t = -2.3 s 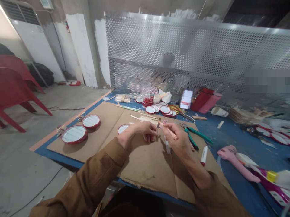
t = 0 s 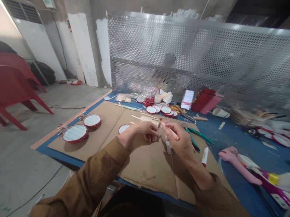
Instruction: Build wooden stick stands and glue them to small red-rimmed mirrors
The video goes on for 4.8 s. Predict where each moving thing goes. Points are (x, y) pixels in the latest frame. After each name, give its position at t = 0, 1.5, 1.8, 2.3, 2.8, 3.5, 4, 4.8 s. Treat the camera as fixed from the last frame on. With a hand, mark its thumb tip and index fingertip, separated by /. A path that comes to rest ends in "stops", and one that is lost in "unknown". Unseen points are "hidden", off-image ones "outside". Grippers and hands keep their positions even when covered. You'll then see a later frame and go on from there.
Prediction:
right hand: (165, 129)/(164, 126) (165, 129)/(164, 126) (165, 128)/(164, 126) (164, 130)/(162, 127) (165, 129)/(164, 126) (164, 129)/(162, 126) (163, 130)/(161, 126) (170, 125)/(165, 127)

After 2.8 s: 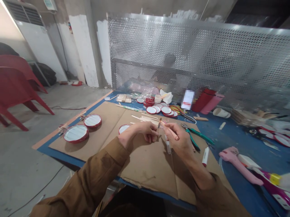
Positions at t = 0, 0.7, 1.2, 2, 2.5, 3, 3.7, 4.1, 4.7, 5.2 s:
peach-pink marker: (171, 131) (170, 132) (169, 133) (176, 129) (176, 128) (181, 134) (190, 143) stops
light grey marker: (168, 146) (168, 146) (168, 146) (168, 146) (168, 146) (168, 146) (161, 146) (170, 134) (171, 137) (170, 137)
right hand: (165, 129)/(164, 126) (164, 129)/(162, 126) (163, 130)/(161, 126) (170, 125)/(165, 127) (176, 129)/(169, 126) (179, 138)/(169, 136) (169, 141)/(165, 142) (168, 131)/(165, 128) (164, 128)/(164, 132) (164, 129)/(160, 130)

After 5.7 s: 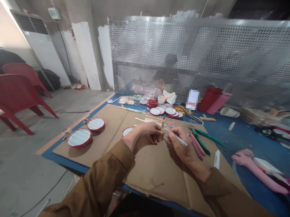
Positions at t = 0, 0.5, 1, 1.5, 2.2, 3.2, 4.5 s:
right hand: (169, 131)/(169, 135) (170, 130)/(167, 135) (168, 132)/(163, 132) stops

